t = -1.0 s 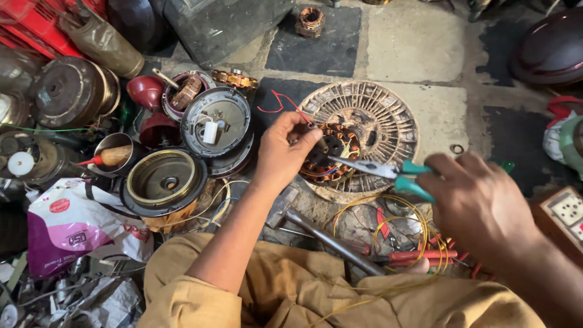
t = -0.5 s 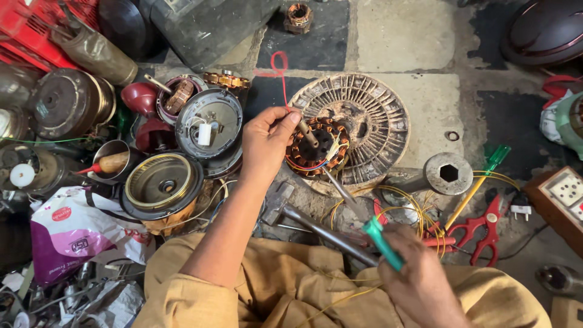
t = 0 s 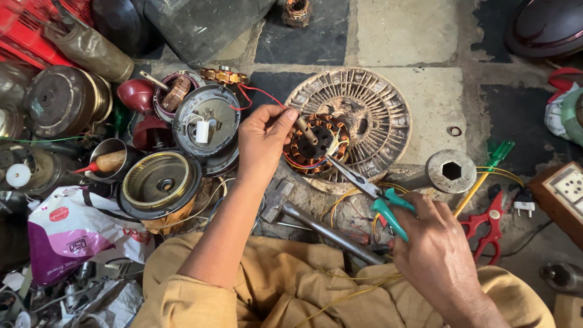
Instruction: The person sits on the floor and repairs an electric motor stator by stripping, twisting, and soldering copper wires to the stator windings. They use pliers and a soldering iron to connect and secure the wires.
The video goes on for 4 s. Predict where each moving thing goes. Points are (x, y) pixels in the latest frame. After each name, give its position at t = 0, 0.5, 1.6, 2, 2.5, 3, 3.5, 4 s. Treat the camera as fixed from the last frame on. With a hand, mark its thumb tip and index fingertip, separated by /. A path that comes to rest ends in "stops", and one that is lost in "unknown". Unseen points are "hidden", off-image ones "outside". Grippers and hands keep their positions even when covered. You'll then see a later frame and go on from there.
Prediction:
teal-handled needle-nose pliers: (372, 190) (359, 167) (354, 161) (380, 171) (345, 274) (342, 268) stops
copper-wound motor stator with shaft: (316, 144) (317, 144) (321, 144) (322, 143) (325, 143) (324, 151) (330, 149) (329, 147)
thin red wire: (255, 92) (254, 94) (261, 93) (264, 94) (265, 99) (278, 104) (293, 90) (293, 93)
left hand: (293, 112)/(292, 117) (294, 113)/(292, 117) (308, 120)/(304, 113) (313, 122)/(305, 108) (302, 108)/(308, 106) (316, 116)/(315, 117) (325, 115)/(320, 115) (316, 117)/(311, 102)
right hand: (400, 239)/(389, 204) (391, 202)/(382, 179) (390, 192)/(387, 183) (426, 203)/(417, 190) (369, 275)/(367, 244) (336, 148)/(341, 143) (346, 147)/(347, 142) (353, 144)/(353, 141)

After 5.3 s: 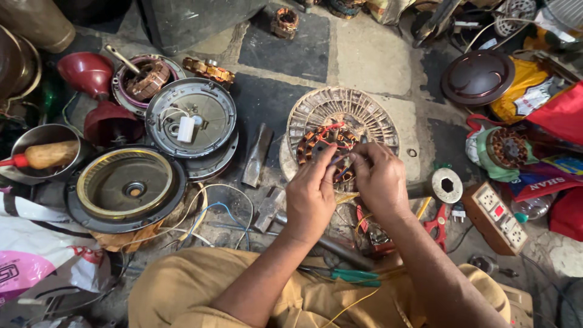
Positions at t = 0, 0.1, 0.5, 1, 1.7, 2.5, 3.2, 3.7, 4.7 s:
thin red wire: (328, 134) (335, 141) (355, 161) (344, 156) (346, 155) (342, 151) (342, 149) (336, 144) (350, 96)
left hand: (331, 166)/(333, 147) (334, 165)/(337, 150) (341, 163)/(342, 155) (340, 173)/(346, 167) (333, 180)/(344, 165) (333, 174)/(341, 166) (334, 179)/(341, 170) (337, 174)/(333, 173) (319, 155)/(316, 148)
right hand: (353, 157)/(357, 153) (353, 158)/(358, 155) (355, 166)/(357, 161) (354, 168)/(354, 166) (355, 167)/(351, 174) (351, 176)/(362, 169) (351, 169)/(355, 173) (346, 152)/(351, 120) (351, 112)/(355, 110)

